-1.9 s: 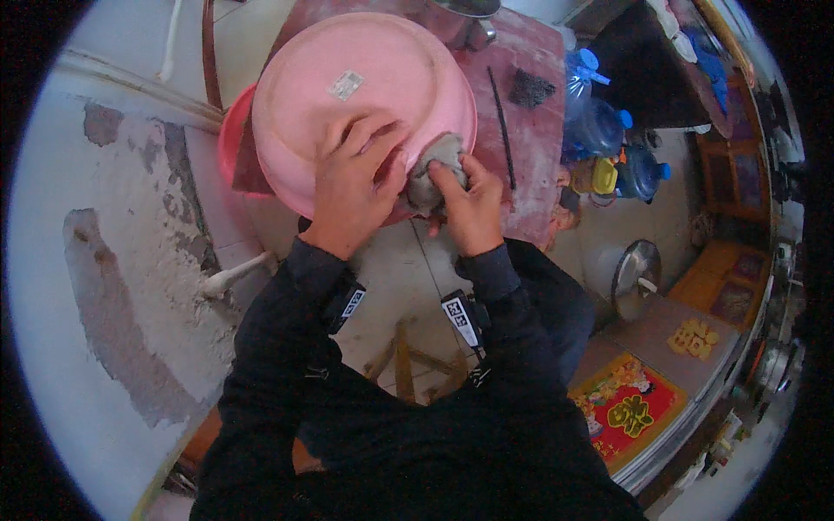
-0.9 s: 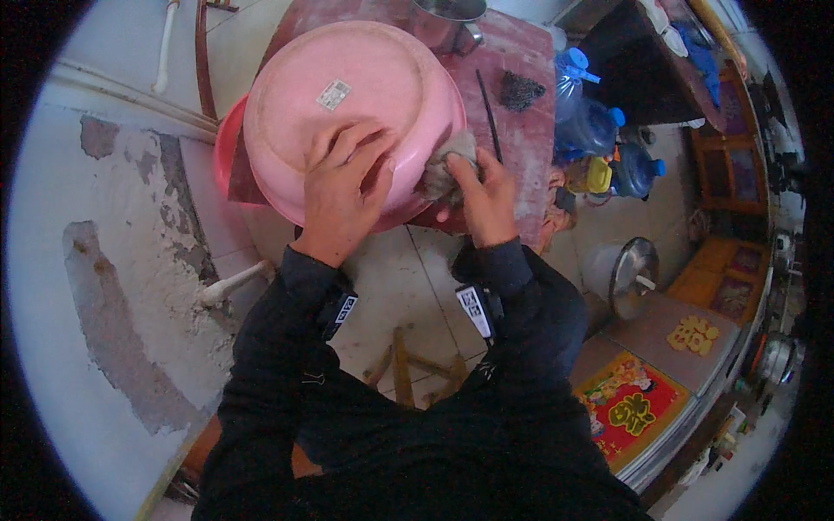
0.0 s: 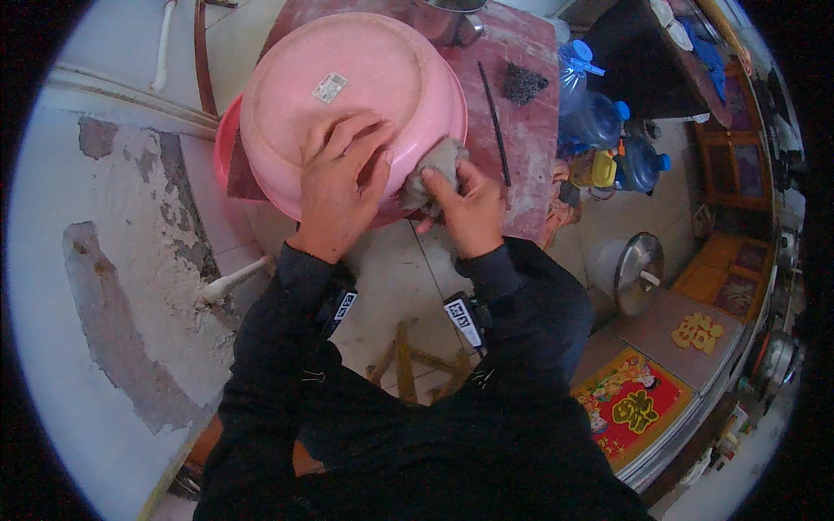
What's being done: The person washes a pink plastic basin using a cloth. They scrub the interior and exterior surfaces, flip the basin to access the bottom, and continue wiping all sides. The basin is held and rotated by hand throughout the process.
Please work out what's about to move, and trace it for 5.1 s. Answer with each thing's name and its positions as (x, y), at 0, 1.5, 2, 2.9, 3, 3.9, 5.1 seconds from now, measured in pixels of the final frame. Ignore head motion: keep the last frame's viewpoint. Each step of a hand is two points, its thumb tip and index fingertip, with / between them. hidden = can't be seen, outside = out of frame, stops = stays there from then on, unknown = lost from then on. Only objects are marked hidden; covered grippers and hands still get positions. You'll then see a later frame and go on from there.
pink plastic basin: (351, 115) (334, 115) stops
grey cloth: (433, 176) (401, 176) (377, 216) (414, 203) (373, 222) (376, 223) (368, 210)
left hand: (378, 158)/(390, 127) (341, 126)/(356, 109) (345, 132)/(355, 110) (351, 139)/(363, 115) (351, 138)/(363, 115) (359, 142)/(365, 113) (354, 138)/(362, 108)
right hand: (429, 176)/(425, 175) (387, 190)/(390, 192) (374, 227)/(368, 222) (403, 218)/(403, 216) (370, 223)/(371, 226) (375, 205)/(372, 217) (369, 205)/(362, 209)

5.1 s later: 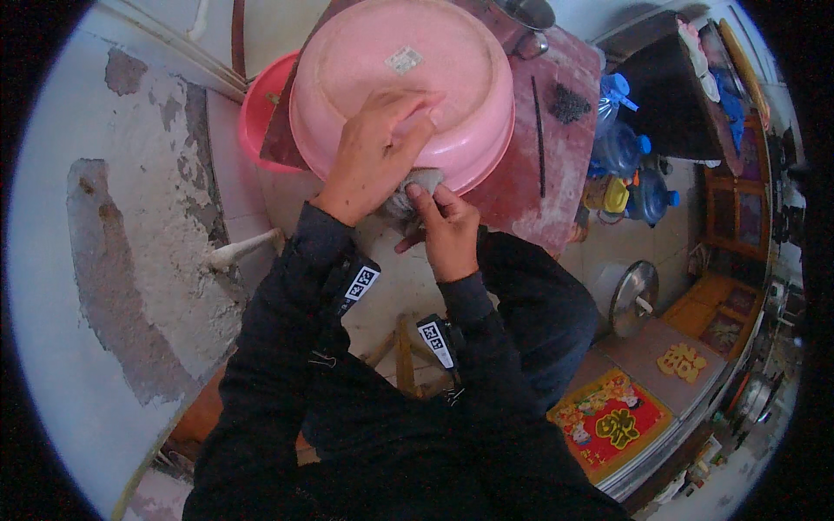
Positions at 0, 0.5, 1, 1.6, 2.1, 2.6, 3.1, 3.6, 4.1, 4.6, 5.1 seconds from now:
pink plastic basin: (403, 92) (400, 93) (408, 94) (397, 90) (384, 87) stops
grey cloth: (410, 197) (476, 194) (451, 195) (386, 213) (490, 99) (500, 69) (493, 67) (491, 74) (491, 94) (499, 111) (497, 110)
left hand: (423, 122)/(433, 96) (426, 125)/(432, 101) (417, 114)/(420, 100) (401, 124)/(411, 103) (409, 133)/(417, 106) (420, 143)/(428, 106) (424, 155)/(435, 123) (425, 152)/(435, 121) (424, 153)/(434, 121) (412, 138)/(427, 117) (395, 139)/(418, 107)
right hand: (413, 192)/(404, 195) (489, 177)/(481, 180) (455, 205)/(460, 197) (388, 216)/(391, 211) (479, 89)/(498, 79) (494, 65)/(507, 52) (482, 60)/(499, 53) (477, 70)/(490, 67) (474, 87)/(490, 86) (481, 110)/(494, 104) (477, 117)/(488, 108)

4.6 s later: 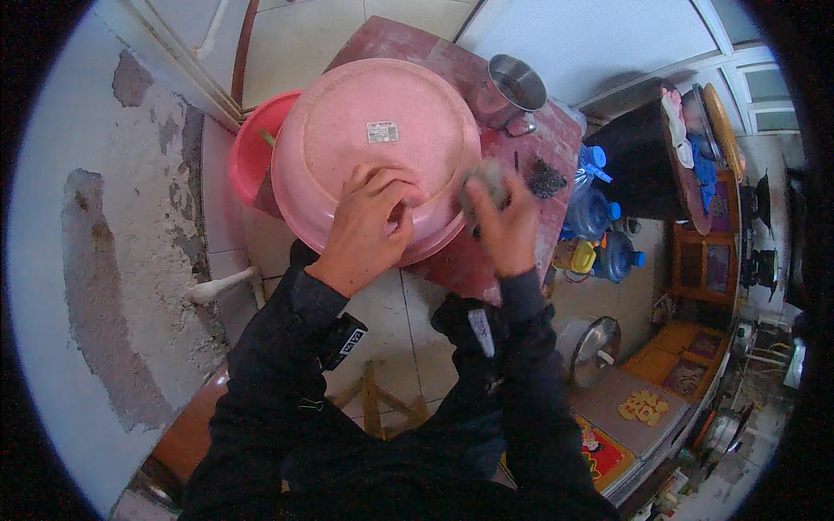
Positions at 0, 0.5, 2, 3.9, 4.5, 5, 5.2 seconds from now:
grey cloth: (483, 190) (481, 190) (483, 169) (477, 202) (447, 230) (455, 220) (469, 145)
right hand: (467, 189)/(479, 182) (462, 196)/(474, 187) (475, 161)/(484, 158) (478, 203)/(484, 193) (440, 229)/(452, 220) (446, 215)/(461, 208) (461, 146)/(473, 140)

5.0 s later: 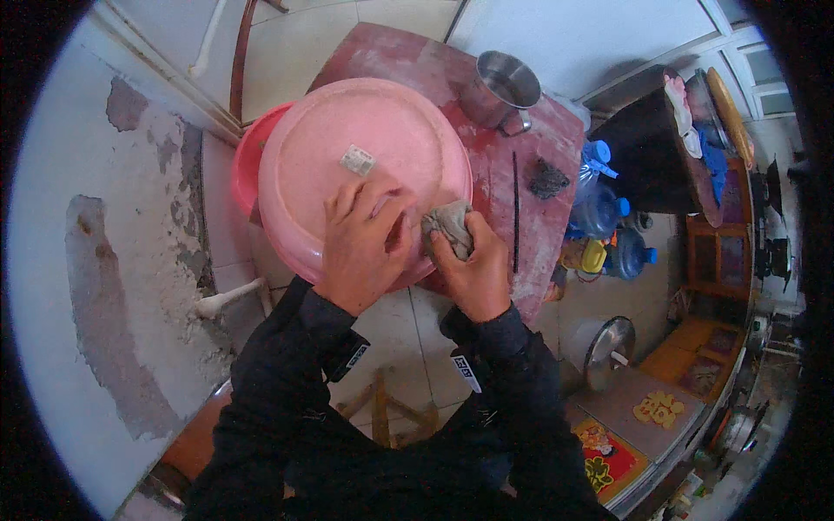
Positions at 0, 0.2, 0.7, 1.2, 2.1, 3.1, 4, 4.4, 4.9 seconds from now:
grey cloth: (448, 228) (461, 148) (468, 158) (435, 247) (448, 236) (437, 241) (421, 229) (440, 217) (463, 213)
left hand: (398, 223)/(410, 197) (401, 225)/(409, 201) (400, 225)/(409, 199) (387, 212)/(401, 188) (386, 209)/(402, 186) (388, 209)/(402, 185) (374, 215)/(407, 185) (375, 217)/(407, 186) (254, 160)/(244, 141)
right hand: (439, 223)/(454, 215) (452, 150)/(465, 143) (461, 159)/(471, 156) (438, 229)/(441, 221) (449, 227)/(449, 225) (437, 235)/(440, 229) (416, 229)/(427, 218) (430, 222)/(438, 208) (459, 208)/(464, 205)

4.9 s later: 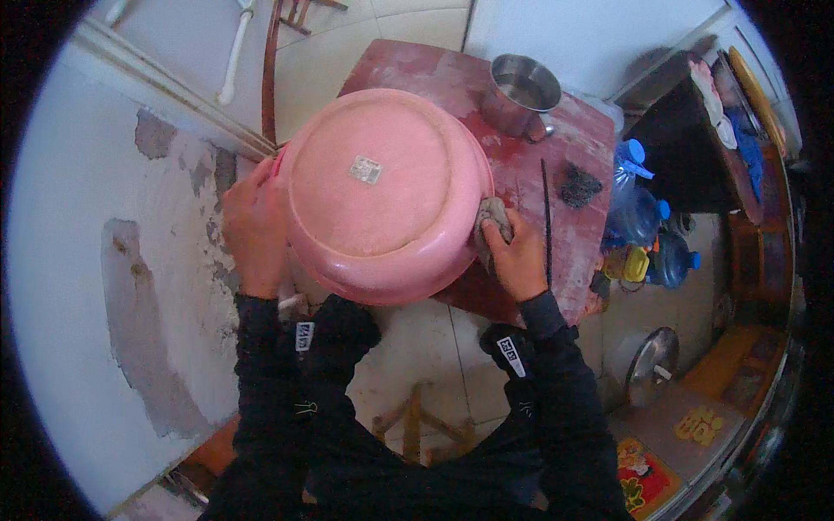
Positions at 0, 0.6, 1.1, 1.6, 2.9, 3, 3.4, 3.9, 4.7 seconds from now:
pink plastic basin: (384, 191) (400, 198) (398, 199) (392, 196) (390, 197) (390, 197) (386, 196) (391, 196) (395, 198)
grey cloth: (491, 227) (434, 311) (510, 191) (480, 228) (471, 127) (471, 127) (481, 158) (483, 268) (504, 165)
left hand: (275, 184)/(265, 167) (315, 171)/(300, 145) (415, 229)/(415, 206) (424, 231)/(423, 206) (427, 231)/(425, 206) (426, 229)/(422, 202) (427, 231)/(428, 205) (426, 228)/(423, 205) (418, 225)/(421, 202)
right hand: (487, 222)/(493, 218) (423, 316)/(425, 304) (503, 194)/(508, 181) (473, 235)/(484, 220) (465, 132)/(475, 117) (464, 134)/(474, 118) (473, 165)/(480, 148) (483, 265)/(488, 250) (498, 157)/(509, 152)

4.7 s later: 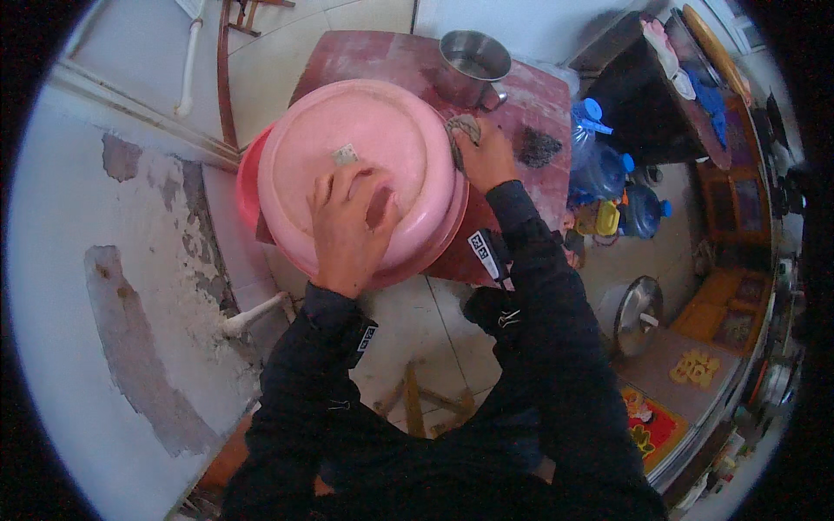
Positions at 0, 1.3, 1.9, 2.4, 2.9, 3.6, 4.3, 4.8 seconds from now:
grey cloth: (463, 135) (421, 266) (417, 267) (423, 253) (411, 225) (469, 208) (473, 190) (442, 234)
left hand: (386, 202)/(386, 180) (382, 193)/(379, 172) (383, 196)/(381, 177) (383, 197)/(383, 174) (375, 189)/(383, 171) (376, 194)/(383, 173) (242, 182)/(233, 170) (248, 178)/(238, 165)
right hand: (456, 129)/(466, 123) (413, 274)/(417, 261) (414, 262)/(422, 245) (419, 244)/(427, 237) (400, 235)/(410, 208) (452, 200)/(456, 199) (470, 180)/(474, 176) (431, 235)/(436, 226)

